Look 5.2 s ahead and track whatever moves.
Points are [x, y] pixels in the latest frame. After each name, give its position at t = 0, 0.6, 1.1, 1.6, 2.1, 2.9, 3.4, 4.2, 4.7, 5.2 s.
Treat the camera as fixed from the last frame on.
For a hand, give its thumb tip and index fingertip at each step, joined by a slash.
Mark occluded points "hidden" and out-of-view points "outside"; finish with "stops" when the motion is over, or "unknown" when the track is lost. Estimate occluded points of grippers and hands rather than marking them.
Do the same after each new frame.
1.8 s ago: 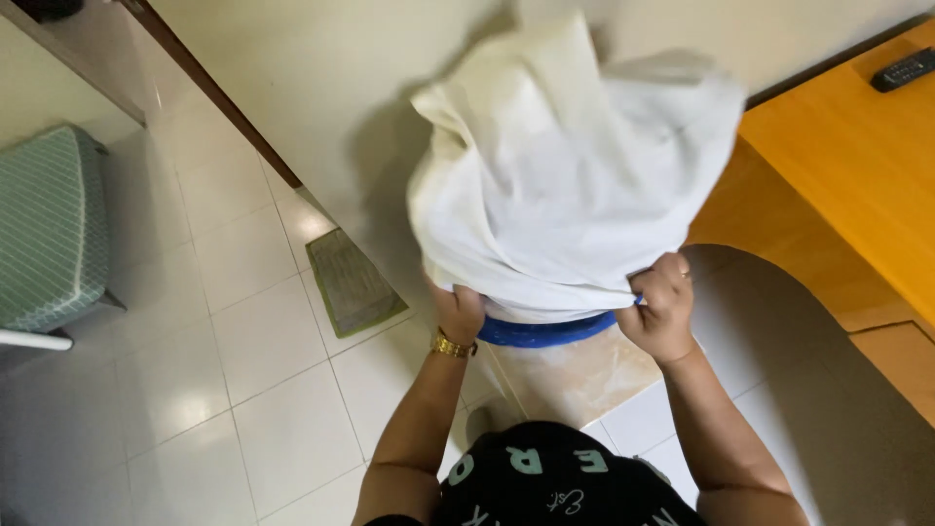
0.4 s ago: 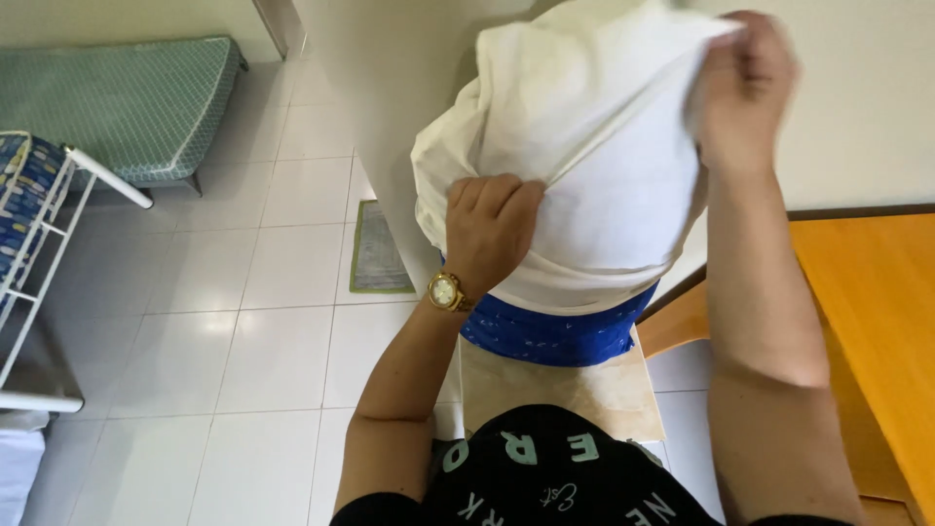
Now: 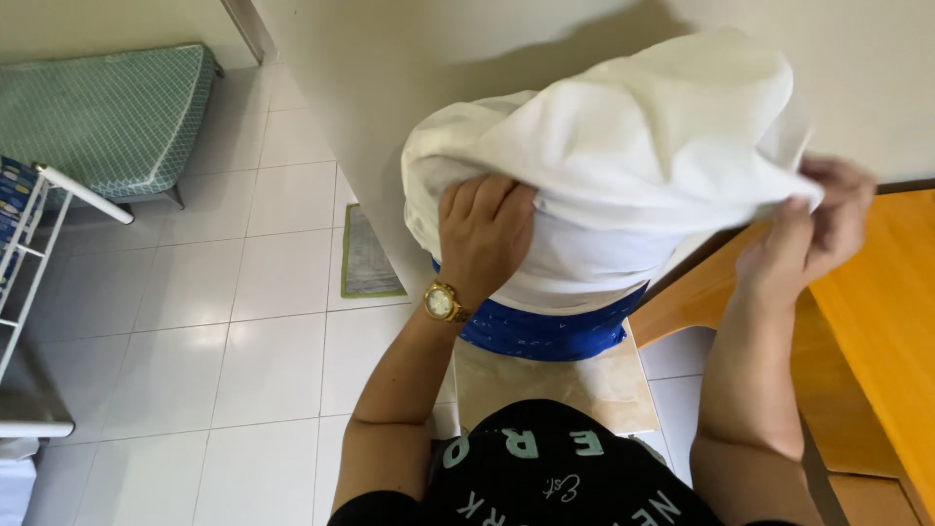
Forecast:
white pillowcase: [606, 164] [593, 207] [629, 190] [631, 214] [626, 190] [633, 186] [648, 189] [611, 193] [595, 183] [613, 184]
blue patterned pillow: [544, 332] [562, 346] [555, 334] [587, 334] [565, 332] [544, 327] [484, 315] [538, 371] [530, 373] [537, 367]
left hand: [529, 202]/[529, 180] [516, 305]/[510, 302] [545, 260]/[530, 271] [577, 322]/[572, 321] [516, 257]/[516, 228] [474, 212]/[476, 187] [598, 327]/[604, 295] [524, 248]/[523, 234] [497, 259]/[495, 230] [530, 280]/[526, 269]
right hand: [802, 193]/[806, 181] [767, 165]/[778, 162] [747, 234]/[830, 228] [663, 281]/[712, 247] [626, 222]/[681, 182] [624, 253]/[686, 228] [657, 215]/[702, 146] [668, 181]/[677, 126] [576, 314]/[589, 301] [618, 253]/[633, 248]

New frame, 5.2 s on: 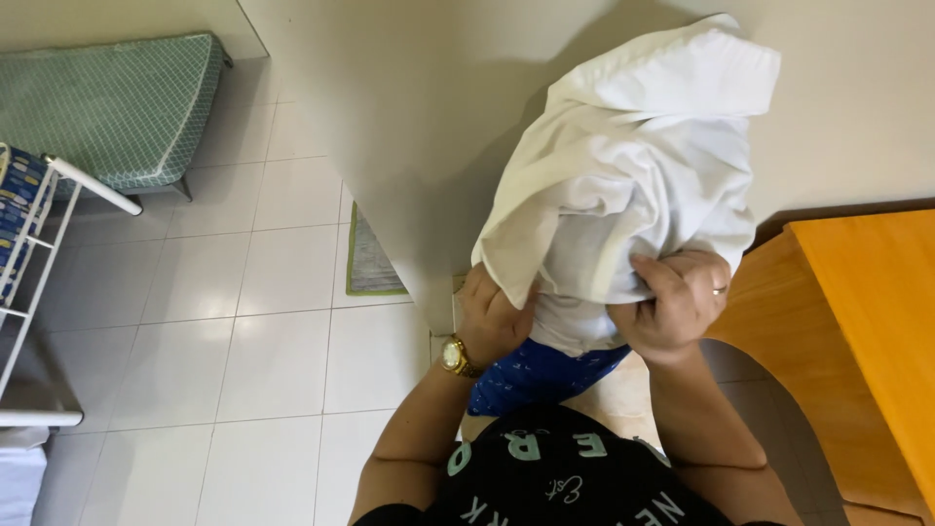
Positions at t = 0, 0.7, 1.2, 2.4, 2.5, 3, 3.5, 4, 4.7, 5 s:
white pillowcase: [621, 190] [571, 214] [561, 232] [521, 258] [518, 247] [506, 208] [502, 229] [539, 229] [550, 214] [536, 196]
blue patterned pillow: [538, 376] [529, 391] [513, 382] [544, 378] [552, 371] [537, 365] [546, 380] [546, 367] [538, 357] [540, 357]
left hand: [533, 285]/[529, 275] [535, 338]/[493, 309] [494, 311]/[463, 289] [470, 371]/[471, 369] [482, 373]/[476, 372] [458, 302]/[461, 294] [451, 362]/[445, 364] [465, 345]/[462, 346] [459, 290]/[414, 256] [352, 178]/[364, 151]
right hand: [624, 261]/[640, 258] [582, 340]/[571, 330] [553, 365]/[562, 348] [613, 289]/[610, 284] [624, 261]/[620, 244] [610, 206]/[606, 203] [647, 200]/[644, 202] [643, 268]/[640, 253] [634, 281]/[646, 243] [761, 120]/[861, 84]

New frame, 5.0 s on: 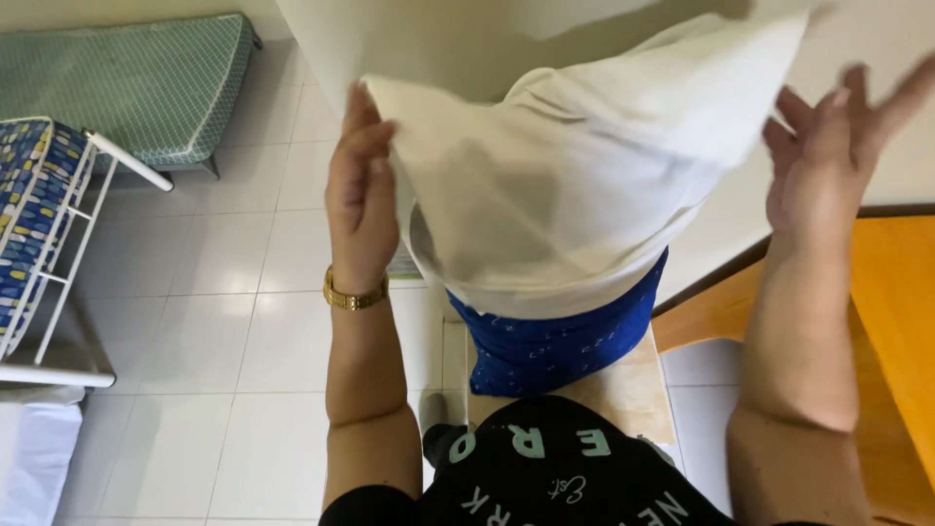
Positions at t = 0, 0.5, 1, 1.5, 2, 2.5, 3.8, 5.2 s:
white pillowcase: [562, 183] [598, 181] [681, 176] [705, 174] [714, 176] [697, 222] [612, 199] [632, 199]
blue patterned pillow: [558, 345] [535, 359] [593, 347] [592, 340] [569, 346] [608, 385] [571, 361] [553, 376]
left hand: [380, 158]/[393, 131] [468, 254]/[470, 239] [595, 310]/[584, 297] [568, 347]/[572, 338] [551, 272]/[559, 261] [557, 377]/[551, 370] [507, 312]/[506, 303] [509, 231]/[522, 210]
right hand: [806, 111]/[920, 75] [572, 306]/[589, 243] [714, 211]/[706, 183] [774, 186]/[774, 158] [796, 179]/[789, 166] [812, 172]/[826, 165] [678, 199]/[695, 165] [632, 305]/[633, 237]

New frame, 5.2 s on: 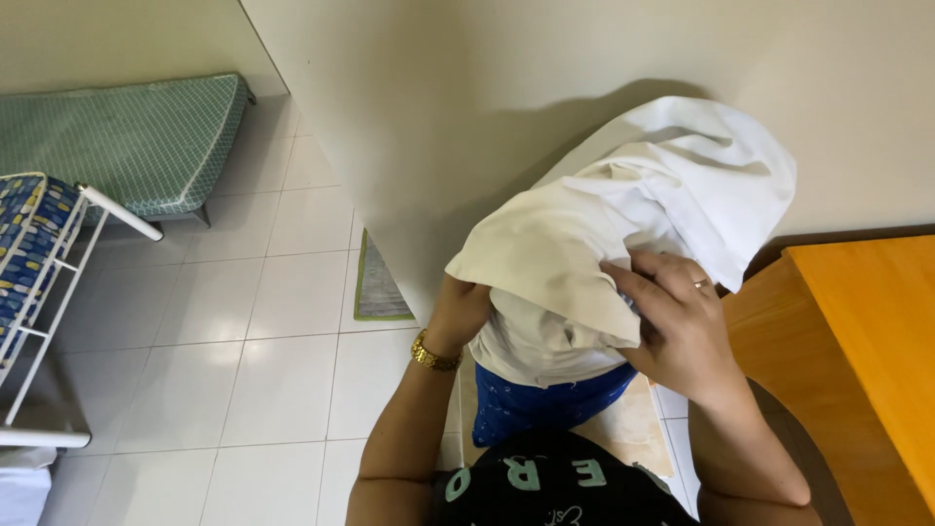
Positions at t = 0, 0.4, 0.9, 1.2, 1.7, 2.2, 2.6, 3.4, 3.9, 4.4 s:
white pillowcase: [606, 234] [611, 238] [635, 243] [630, 246] [600, 247] [597, 244] [603, 244] [606, 213] [594, 210] [569, 212]
blue patterned pillow: [544, 405] [540, 399] [546, 401] [548, 406] [546, 406] [544, 406] [542, 406] [555, 388] [542, 386] [547, 375]
left hand: [496, 267]/[507, 247] [495, 261]/[505, 239] [472, 266]/[476, 272] [494, 308]/[496, 302] [502, 240]/[504, 195] [483, 192]/[480, 199] [481, 258]/[481, 262] [514, 353]/[513, 348] [527, 332]/[485, 293] [480, 320]/[430, 253]
right hand: [613, 331]/[608, 268] [656, 313]/[662, 260] [711, 282]/[718, 270] [694, 279]/[701, 267] [643, 297]/[643, 285] [639, 303]/[634, 291] [675, 303]/[672, 296] [585, 281]/[633, 256] [579, 328]/[584, 329] [636, 273]/[657, 269]

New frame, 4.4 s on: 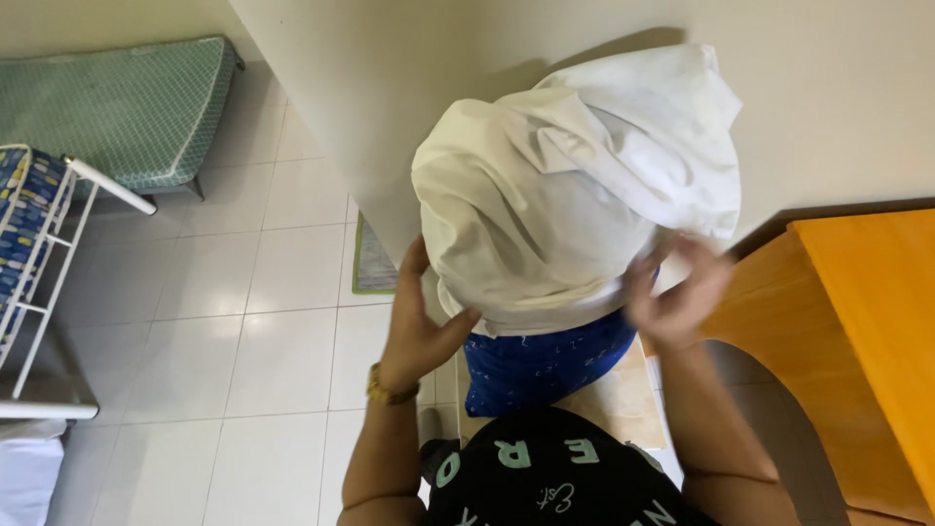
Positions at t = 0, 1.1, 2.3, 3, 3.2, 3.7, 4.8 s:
white pillowcase: [570, 190] [493, 211] [526, 248] [613, 182] [607, 188] [625, 191] [658, 218]
blue patterned pillow: [544, 362] [546, 364] [584, 403] [612, 366] [609, 368] [595, 371] [550, 337]
left hand: [475, 305]/[421, 235] [465, 232]/[418, 179] [577, 293]/[593, 257] [591, 331]/[592, 319] [584, 344]/[592, 332] [534, 339]/[528, 331] [512, 249]/[512, 262]
right hand: [640, 255]/[663, 252] [622, 254]/[623, 236] [653, 318]/[715, 195] [710, 199]/[757, 168] [710, 197]/[757, 171] [737, 177]/[792, 146] [689, 153]/[690, 154]

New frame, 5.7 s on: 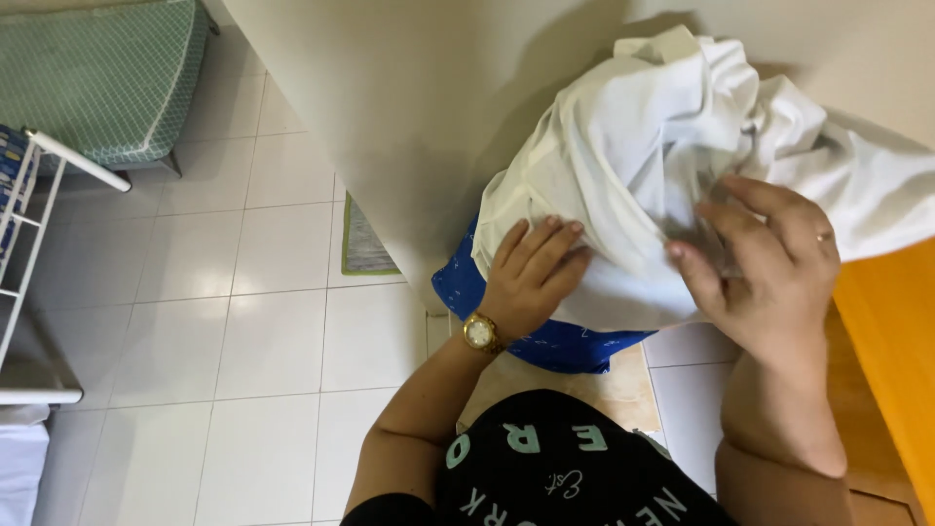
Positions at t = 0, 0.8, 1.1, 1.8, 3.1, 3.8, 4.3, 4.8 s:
white pillowcase: [665, 183] [683, 188] [684, 181] [680, 177] [673, 182] [608, 215] [636, 231] [640, 249]
blue patterned pillow: [562, 345] [570, 346] [573, 345] [570, 344] [543, 329] [541, 392] [466, 377] [485, 375]
left hand: [574, 265]/[593, 250] [548, 306]/[547, 298] [561, 314]/[547, 289] [572, 263]/[590, 247] [530, 216]/[513, 175] [558, 371]/[546, 352] [510, 252]/[520, 230] [496, 287]/[491, 289]
right hand: [676, 242]/[713, 210] [934, 177]/[920, 124] [850, 224]/outside [641, 271]/[650, 265] [627, 281]/[641, 281] [641, 324]/[678, 272] [750, 324]/[751, 309] [803, 349]/[794, 337]

